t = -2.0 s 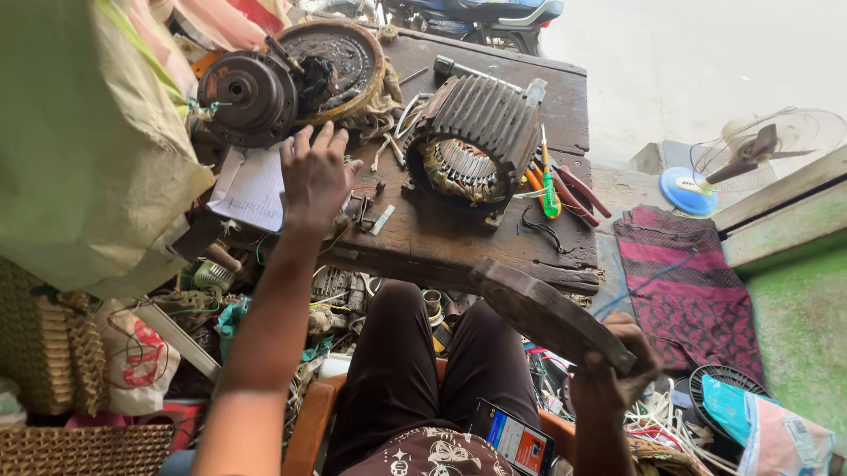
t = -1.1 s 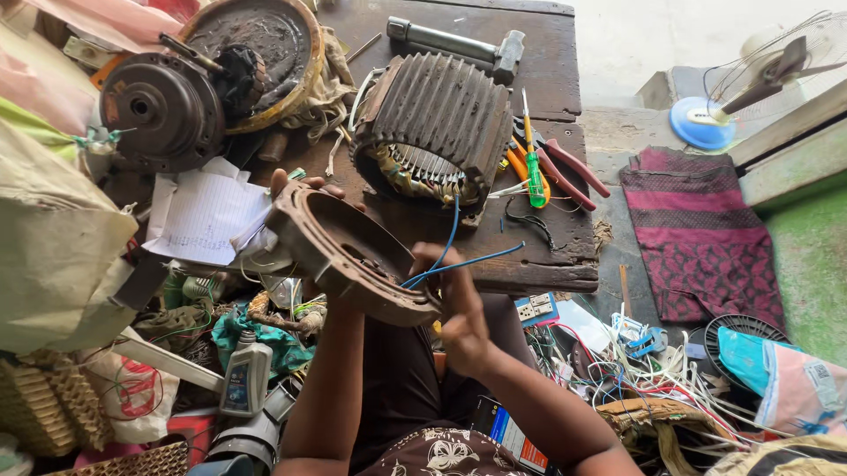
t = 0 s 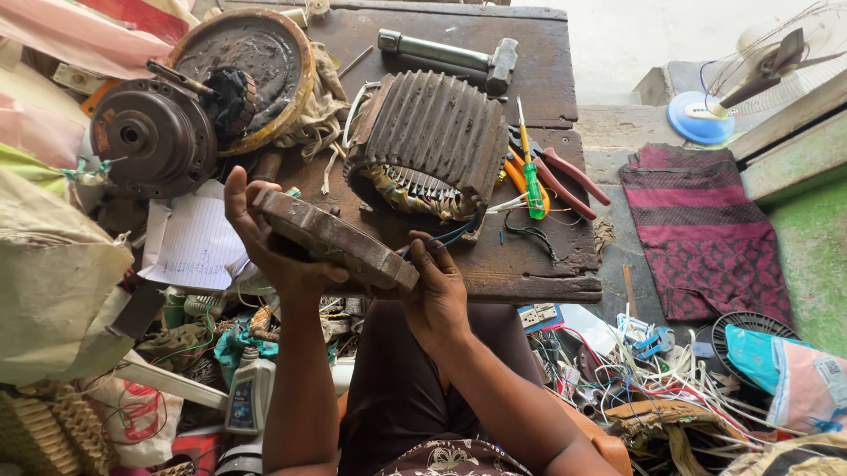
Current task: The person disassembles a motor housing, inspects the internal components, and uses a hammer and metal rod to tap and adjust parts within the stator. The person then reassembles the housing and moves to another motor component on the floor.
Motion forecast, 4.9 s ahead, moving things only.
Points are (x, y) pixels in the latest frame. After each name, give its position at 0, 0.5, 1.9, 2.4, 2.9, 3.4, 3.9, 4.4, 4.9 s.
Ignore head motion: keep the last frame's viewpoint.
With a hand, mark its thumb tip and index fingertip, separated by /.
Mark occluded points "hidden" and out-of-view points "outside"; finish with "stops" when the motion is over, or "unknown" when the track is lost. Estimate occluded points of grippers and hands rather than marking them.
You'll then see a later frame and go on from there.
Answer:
round metal motor end cover: (336, 241) (337, 225) (367, 228) (373, 237) (375, 225) (379, 232) (367, 236) (365, 237) (360, 238)
left hand: (344, 277)/(239, 174) (343, 257)/(240, 174) (391, 266)/(298, 182) (392, 265)/(309, 194) (303, 234)/(321, 185) (285, 231)/(330, 194) (257, 223)/(318, 183) (254, 225)/(314, 185) (245, 220)/(314, 185)
right hand: (423, 245)/(416, 232) (425, 216)/(416, 212) (454, 222)/(447, 215) (401, 287)/(432, 248) (435, 255)/(440, 232) (471, 246)/(463, 223) (453, 213)/(453, 192) (450, 226)/(452, 213) (442, 230)/(450, 216)

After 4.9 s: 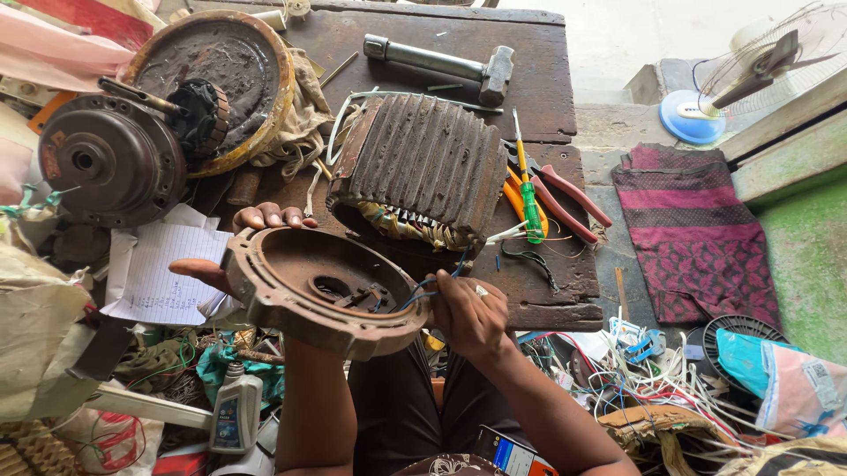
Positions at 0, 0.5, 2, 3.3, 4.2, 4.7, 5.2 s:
round metal motor end cover: (328, 290) (328, 291) (298, 282) (332, 275) (385, 246) (391, 243) (387, 251)
left hand: (174, 275)/(263, 230) (174, 281)/(248, 237) (150, 274)/(227, 231) (179, 259)/(250, 230) (233, 228)/(299, 210) (311, 249)/(287, 201) (456, 302)/(294, 255)
right hand: (431, 283)/(442, 268) (440, 265)/(445, 256) (433, 256)/(421, 252) (445, 257)/(429, 240) (456, 286)/(480, 261) (460, 276)/(485, 245) (460, 284)/(475, 247)

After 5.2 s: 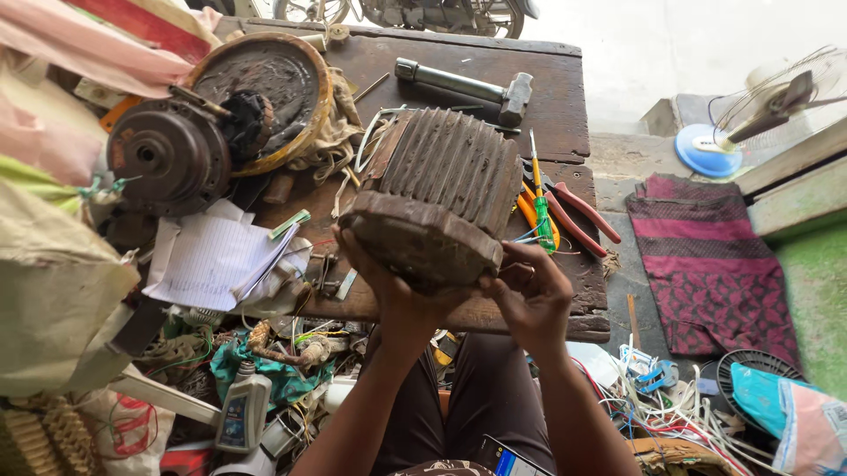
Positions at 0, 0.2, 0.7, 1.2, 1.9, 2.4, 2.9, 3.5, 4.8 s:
round metal motor end cover: (421, 242) (421, 245) (421, 254) (387, 248) (385, 246) (390, 241) (391, 236) (384, 243) (377, 268)
ribbed motor stator housing: (442, 177) (444, 176) (444, 172) (458, 214) (458, 233) (459, 234) (459, 230) (467, 230) (459, 252)
left hand: (481, 292)/(340, 240) (469, 291)/(344, 234) (475, 301)/(344, 244) (403, 315)/(349, 192) (368, 332)/(365, 216) (391, 289)/(370, 211) (396, 278)/(371, 203) (387, 287)/(368, 174) (411, 338)/(345, 224)
right hand: (485, 278)/(501, 245) (486, 283)/(499, 251) (508, 148)/(500, 152) (496, 254)/(508, 235) (468, 314)/(502, 278) (458, 329)/(502, 285) (458, 325)/(503, 285) (526, 308)/(536, 172) (538, 316)/(508, 180)

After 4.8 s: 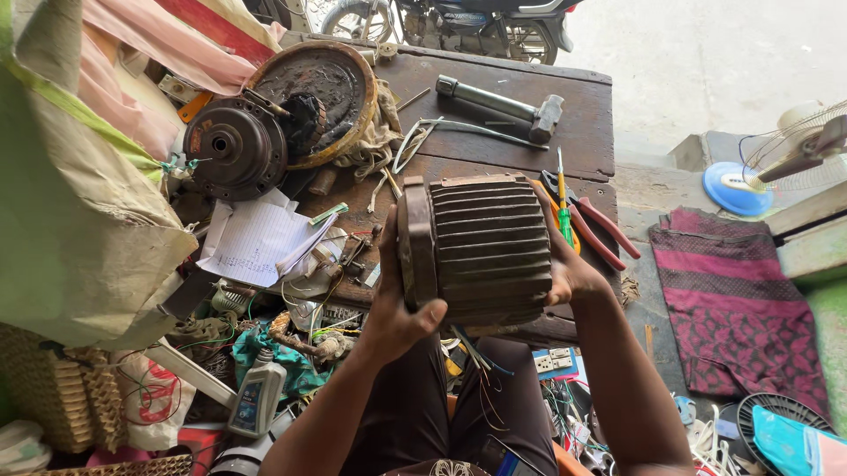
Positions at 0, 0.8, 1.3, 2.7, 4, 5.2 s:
round metal motor end cover: (417, 249) (421, 251) (421, 249) (426, 249) (397, 210) hidden
ribbed motor stator housing: (487, 251) (490, 252) (489, 251) (494, 254) (486, 252) (469, 264)
left hand: (443, 309)/(391, 210) (437, 317)/(397, 221) (437, 320)/(391, 219) (429, 274)/(406, 203) (371, 192)/(408, 175) (349, 183)/(381, 166)
right hand: (558, 309)/(538, 187) (557, 310)/(537, 188) (554, 314)/(537, 189) (559, 326)/(545, 192) (501, 360)/(602, 255) (541, 349)/(576, 291)

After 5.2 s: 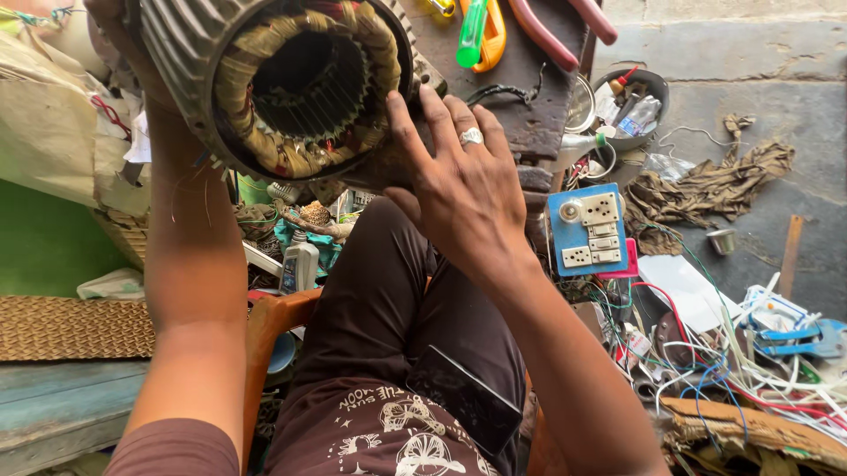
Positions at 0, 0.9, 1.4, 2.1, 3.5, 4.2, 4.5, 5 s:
round metal motor end cover: hidden (193, 39) (180, 14) (206, 29) (235, 61) (208, 135) (246, 130) (229, 124)
ribbed motor stator housing: (285, 77) (313, 46) (230, 29) outside outside outside stops
left hand: outside outside outside (153, 31)/(189, 7) (206, 50)/(175, 48) (164, 141)/(193, 132) (152, 151)/(208, 137) (144, 164)/(186, 117)
right hand: (390, 194)/(394, 88) (309, 213)/(312, 37) (220, 136)/outside (247, 19)/outside (321, 83)/outside (329, 167)/(353, 153) (304, 168)/(326, 145) (301, 172)/(303, 157)

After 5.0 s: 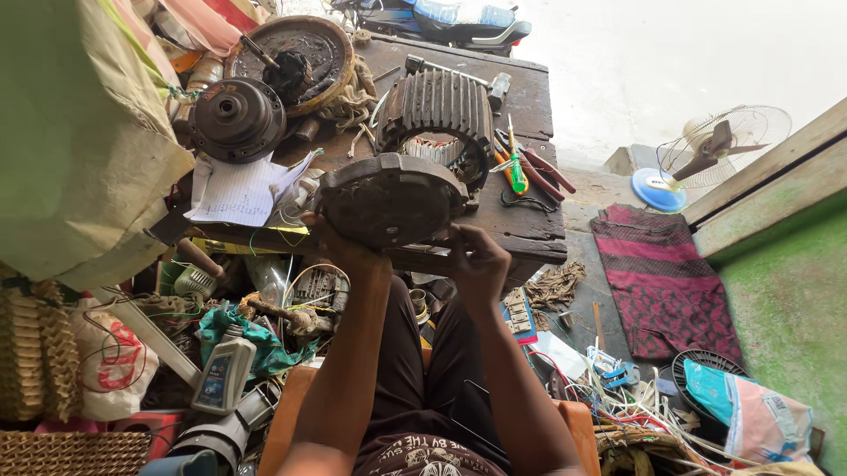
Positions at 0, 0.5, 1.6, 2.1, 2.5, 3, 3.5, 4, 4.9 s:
round metal motor end cover: (390, 201) (379, 199) (290, 176) (288, 112) (309, 105) (337, 79) (406, 49) (418, 61) (398, 68)
left hand: (304, 219)/(336, 191) (291, 219)/(320, 188) (195, 225)/(209, 184) (259, 115)/(241, 133) (291, 99)/(278, 131) (339, 75)/(310, 80) (419, 60)/(389, 47) (435, 72)/(415, 50) (390, 94)/(410, 79)
right hand: (453, 235)/(455, 226) (519, 226)/(514, 219) (563, 143)/(559, 135) (488, 193)/(499, 198) (481, 197)/(489, 201) (479, 198)/(489, 202) (480, 196)/(491, 203) (481, 198)/(493, 203) (482, 204)/(494, 210)

